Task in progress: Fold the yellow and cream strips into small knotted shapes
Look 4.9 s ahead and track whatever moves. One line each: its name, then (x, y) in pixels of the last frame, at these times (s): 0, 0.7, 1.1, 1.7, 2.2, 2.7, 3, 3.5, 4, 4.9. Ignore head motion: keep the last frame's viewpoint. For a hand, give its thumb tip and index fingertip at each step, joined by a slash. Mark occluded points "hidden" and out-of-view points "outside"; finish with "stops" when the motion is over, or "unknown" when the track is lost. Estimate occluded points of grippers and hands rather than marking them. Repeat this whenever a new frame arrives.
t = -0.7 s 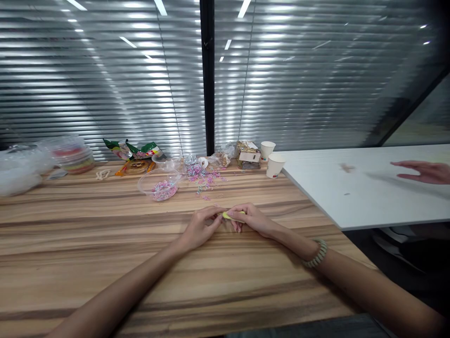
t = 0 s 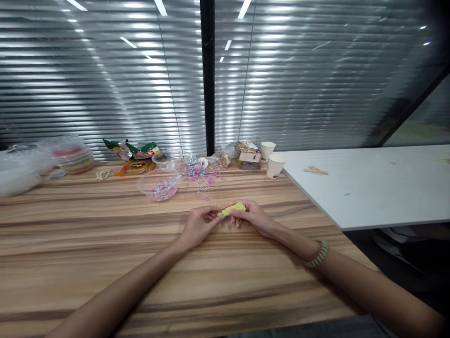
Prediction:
yellow strip: (233, 208) (239, 210) (237, 206) (234, 203) (231, 205) (232, 201) (232, 202) (231, 203) (228, 201) (224, 213)
left hand: (224, 216)/(225, 212) (215, 208)/(217, 204) (216, 214)/(224, 208) (219, 210)/(218, 203) (225, 216)/(224, 207) (224, 213)/(225, 210) (226, 217)/(227, 217) (225, 216)/(226, 222) (224, 214)/(229, 212) (222, 214)/(224, 208)
right hand: (231, 212)/(226, 210) (236, 201)/(235, 211) (234, 204)/(230, 211) (233, 208)/(225, 199) (225, 219)/(223, 218) (229, 212)/(228, 216) (229, 212)/(229, 215) (229, 215)/(228, 218) (231, 210)/(221, 209) (228, 215)/(229, 226)

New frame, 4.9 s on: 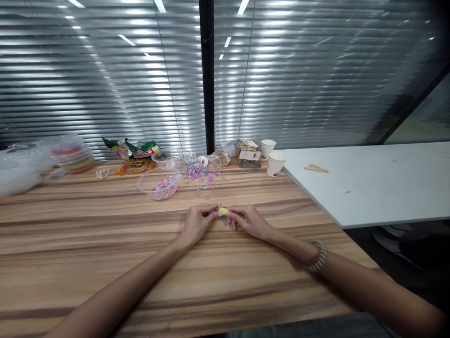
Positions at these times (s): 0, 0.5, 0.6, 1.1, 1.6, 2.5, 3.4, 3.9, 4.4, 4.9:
left hand: (222, 213)/(224, 206) (222, 214)/(222, 212) (221, 213)/(221, 212) (226, 217)/(226, 210) (226, 212)/(229, 217) (221, 209)/(222, 215) (216, 202)/(217, 198) (222, 210)/(223, 207) (220, 209)/(219, 203) (220, 208)/(223, 207)
right hand: (228, 214)/(229, 224) (228, 217)/(223, 218) (228, 218)/(223, 218) (229, 216)/(224, 218) (231, 208)/(234, 219) (230, 217)/(222, 218) (230, 216)/(222, 216) (228, 215)/(224, 208) (232, 206)/(230, 202) (231, 208)/(229, 205)

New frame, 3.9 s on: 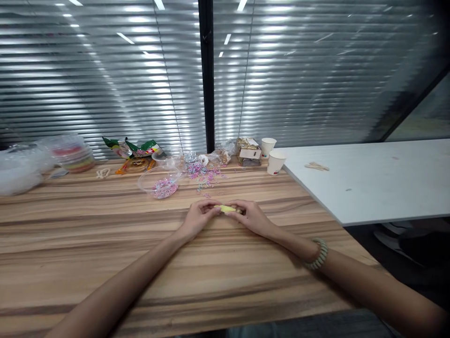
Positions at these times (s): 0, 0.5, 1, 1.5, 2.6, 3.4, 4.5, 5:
yellow strip: (227, 208) (223, 204) (223, 206) (226, 207) (226, 207) (219, 212) (124, 224) (3, 199)
bundle of cream strips: (317, 166) (317, 166) (317, 166) (317, 166) (308, 167) (302, 171) (231, 191) (234, 191)
left hand: (222, 209)/(222, 206) (220, 208)/(219, 202) (220, 207)/(223, 206) (220, 207)/(222, 207) (220, 206)/(223, 208) (222, 213)/(223, 210) (120, 223)/(125, 224) (101, 208)/(95, 201)
right hand: (228, 213)/(224, 207) (232, 205)/(230, 201) (231, 207)/(228, 204) (230, 210)/(226, 206) (309, 170)/(310, 165) (308, 173)/(305, 173) (239, 195)/(231, 192) (240, 194)/(235, 189)

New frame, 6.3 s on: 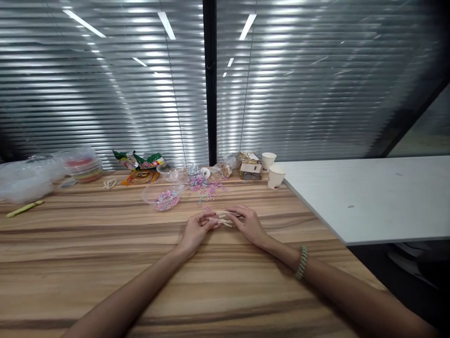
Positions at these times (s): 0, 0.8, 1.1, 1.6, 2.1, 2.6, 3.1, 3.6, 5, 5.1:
right hand: (229, 215)/(224, 213) (223, 222)/(219, 221) (224, 225)/(219, 212) (225, 221)/(220, 213) (226, 219)/(225, 211) (226, 216)/(224, 218) (227, 217)/(226, 217) (230, 219)/(229, 214) (228, 219)/(227, 210) (228, 219)/(227, 211)

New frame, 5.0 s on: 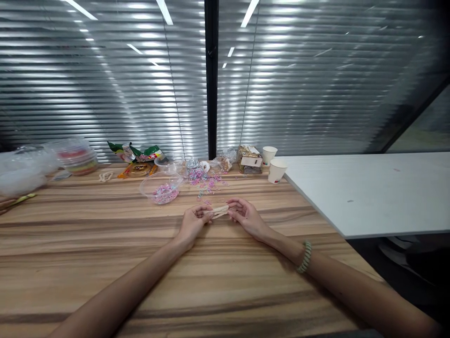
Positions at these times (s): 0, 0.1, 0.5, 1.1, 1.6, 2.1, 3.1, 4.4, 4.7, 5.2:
left hand: (217, 214)/(213, 210) (217, 214)/(213, 211) (216, 219)/(213, 214) (216, 215)/(213, 209) (220, 220)/(218, 208) (219, 218)/(218, 210) (219, 217)/(217, 215) stops
right hand: (228, 212)/(227, 204) (228, 213)/(227, 204) (230, 216)/(223, 212) (227, 214)/(224, 202) (227, 214)/(224, 209) (226, 217)/(224, 211) (225, 217)/(224, 218) (224, 220)/(221, 219) stops

